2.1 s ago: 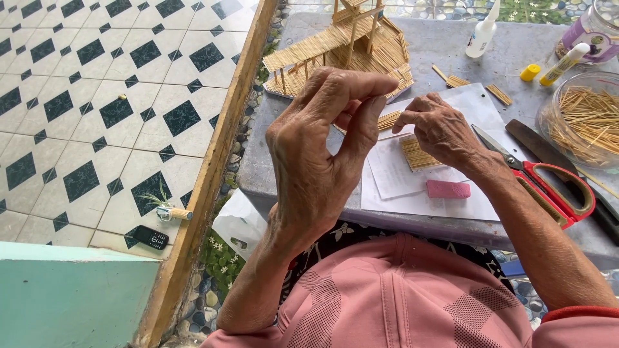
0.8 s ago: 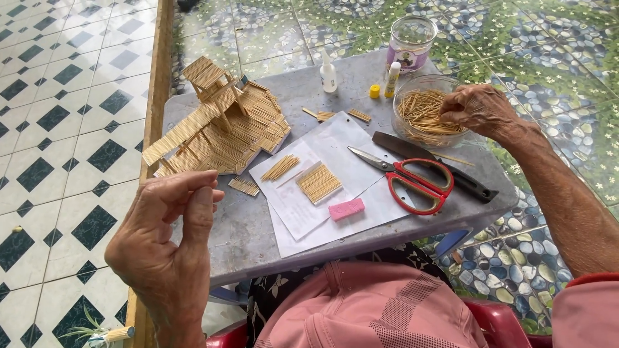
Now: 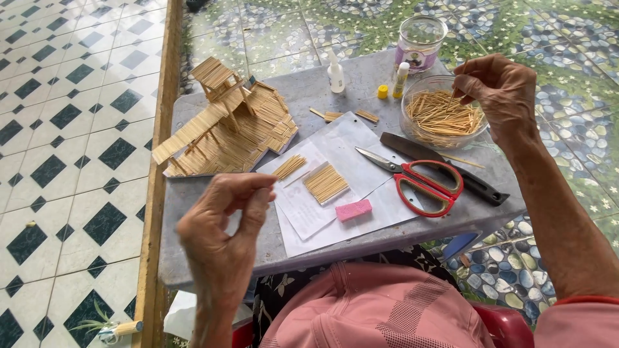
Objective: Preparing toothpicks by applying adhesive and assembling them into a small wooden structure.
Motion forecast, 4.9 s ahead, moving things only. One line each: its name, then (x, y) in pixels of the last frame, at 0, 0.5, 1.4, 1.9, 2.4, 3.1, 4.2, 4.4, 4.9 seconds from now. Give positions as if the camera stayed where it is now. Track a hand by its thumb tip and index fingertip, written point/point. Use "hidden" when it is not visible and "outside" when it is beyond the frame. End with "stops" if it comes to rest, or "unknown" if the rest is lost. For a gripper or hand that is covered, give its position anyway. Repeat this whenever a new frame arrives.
small bunch of toothpicks: (456, 89) (332, 173) (329, 196) (328, 187) (305, 184) (310, 184) (323, 199) (324, 194) (313, 181)
left hand: (267, 191)/(267, 179) (325, 213)/(318, 208) (313, 215)/(316, 210) (325, 214)/(324, 210) (302, 199)/(306, 193) (309, 199)/(312, 197) (323, 208)/(322, 204) (327, 206)/(326, 202) (320, 198)/(318, 194)
right hand: (457, 78)/(459, 73) (327, 186)/(331, 174) (349, 176)/(353, 167) (329, 196)/(334, 184) (315, 203)/(324, 192) (316, 210)/(314, 155) (324, 186)/(324, 184) (328, 187)/(328, 184) (444, 122)/(443, 120)

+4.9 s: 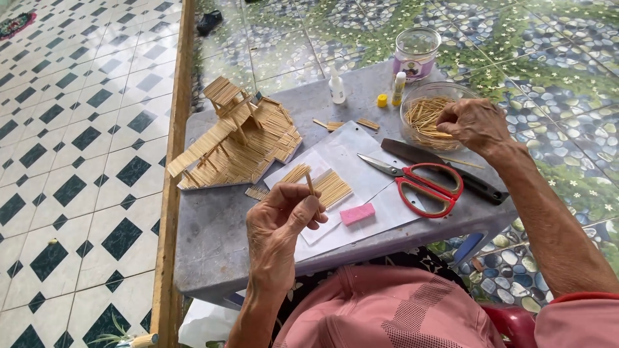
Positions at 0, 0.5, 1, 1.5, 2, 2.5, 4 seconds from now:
small bunch of toothpicks: (310, 186) (315, 187) (323, 188) (310, 190) (315, 196) (317, 196) (300, 189)
left hand: (317, 201)/(316, 197) (322, 201)/(321, 199) (328, 202)/(328, 201) (313, 200)/(313, 200) (317, 202)/(317, 203) (318, 204)/(319, 204) (306, 206)/(306, 197)
right hand: (440, 127)/(440, 125) (446, 128)/(443, 129) (416, 121)/(418, 121) (323, 180)/(325, 175) (316, 189)/(321, 186) (315, 187)/(323, 183) (356, 222)/(351, 215)

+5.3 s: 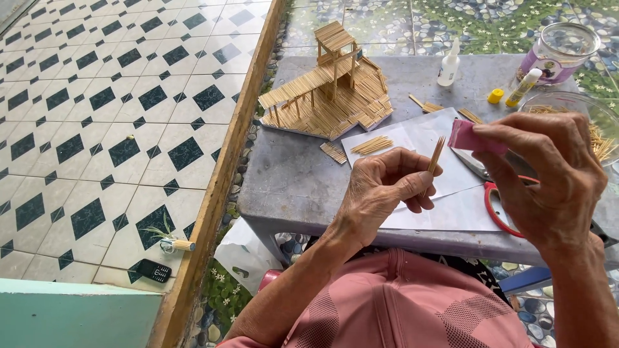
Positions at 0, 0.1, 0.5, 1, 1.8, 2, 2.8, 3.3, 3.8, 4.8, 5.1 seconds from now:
pink sanding block: (476, 137) (460, 154) (459, 147) (463, 148) (473, 143) (459, 153) (459, 153) (477, 137) (461, 147) (431, 193) (432, 196)
small bunch of toothpicks: (435, 159) (435, 168) (435, 164) (433, 158) (434, 157) (436, 164) (434, 164) (434, 155) (433, 161) (420, 145) (431, 154)
left hand: (433, 176)/(438, 173) (436, 176)/(435, 174) (437, 181)/(431, 173) (431, 172)/(436, 169) (436, 177)/(434, 171) (439, 176)/(439, 171) (436, 175)/(433, 173) (434, 174)/(433, 173) (436, 175)/(434, 173) (419, 163)/(424, 163) (426, 173)/(428, 171)
right hand: (468, 145)/(481, 130) (458, 161)/(468, 147) (454, 158)/(466, 140) (461, 157)/(471, 142) (471, 151)/(475, 135) (452, 165)/(463, 145) (457, 164)/(462, 147) (472, 149)/(479, 133) (460, 160)/(464, 141) (430, 198)/(438, 193) (462, 153)/(465, 134)

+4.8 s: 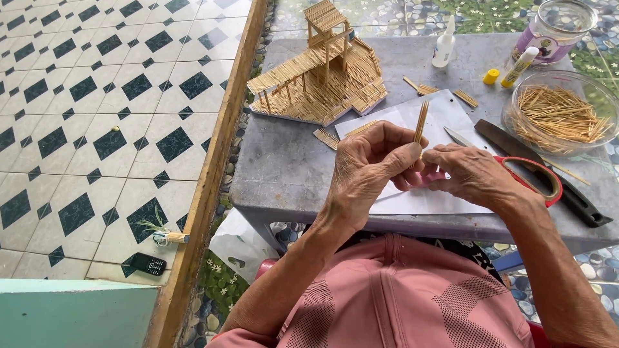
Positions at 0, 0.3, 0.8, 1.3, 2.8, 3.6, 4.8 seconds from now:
pink sanding block: (429, 178) (433, 181) (433, 181) (433, 181) (491, 126) (481, 126) (499, 118)
small bunch of toothpicks: (420, 128) (431, 136) (439, 140) (415, 133) (437, 144) (432, 143) (453, 152)
left hand: (419, 147)/(424, 147) (426, 157)/(428, 155) (421, 141)/(439, 150) (422, 146)/(423, 143) (441, 169)/(436, 162) (438, 169)/(435, 161) (443, 173)/(446, 168)
right hand: (427, 183)/(435, 178) (461, 136)/(464, 115) (451, 140)/(455, 143) (429, 168)/(428, 154) (482, 136)/(504, 111) (484, 135)/(480, 119) (506, 141)/(510, 105)

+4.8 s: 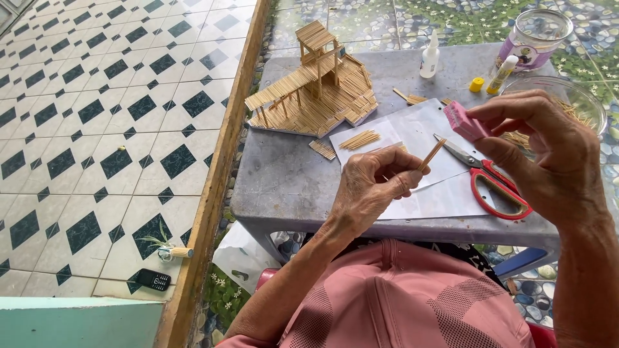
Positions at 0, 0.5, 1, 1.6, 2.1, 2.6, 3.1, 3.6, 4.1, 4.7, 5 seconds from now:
pink sanding block: (465, 123) (421, 152) (464, 117) (448, 123) (425, 139) (446, 128) (438, 192) (447, 188) stops
red-handled scissors: (484, 175) (484, 175) (484, 175) (484, 175) (484, 175) (484, 175) (484, 175) (484, 175) (489, 174) (527, 165) (525, 188)
small bunch of toothpicks: (431, 156) (420, 143) (422, 149) (414, 144) (412, 147) (421, 148) (415, 143) (430, 154) (430, 155) (440, 161) (444, 168)
left hand: (424, 176)/(427, 171) (419, 170)/(417, 166) (422, 172)/(427, 169) (417, 167)/(418, 161) (414, 162)/(414, 162) (417, 164)/(417, 163) (415, 166)/(416, 162) (432, 172)/(431, 173) (430, 173)/(434, 165) (433, 184)/(449, 151) (440, 187)/(456, 157)
right hand: (477, 143)/(479, 111) (435, 161)/(424, 146) (463, 135)/(473, 111) (449, 141)/(450, 121) (433, 153)/(430, 134) (459, 146)/(456, 120) (441, 198)/(435, 190) (427, 208)/(443, 120) (504, 177)/(505, 161) (531, 195)/(533, 171) (506, 232)/(538, 175)

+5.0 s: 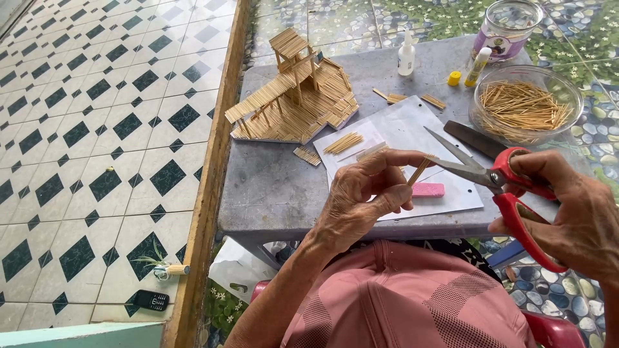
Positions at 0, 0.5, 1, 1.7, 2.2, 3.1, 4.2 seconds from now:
pink sanding block: (427, 189) (427, 189) (427, 189) (427, 189) (424, 189) (417, 132) (397, 147)
red-handled scissors: (501, 186) (491, 190) (488, 194) (466, 166) (459, 171) stops
small bunch of toothpicks: (417, 173) (419, 185) (422, 188) (411, 160) (402, 155) (388, 154) (392, 164)
left hand: (414, 192)/(427, 161) (416, 196)/(428, 166) (414, 200)/(434, 175) (408, 177)/(415, 174) (404, 174)/(406, 170) (392, 177)/(392, 169) (394, 174)/(398, 168)
right hand: (491, 228)/(517, 168) (478, 228)/(500, 172) (479, 237)/(494, 186) (467, 178)/(483, 167) (426, 202)/(421, 176) (432, 141)/(447, 110) (414, 156)/(409, 129)

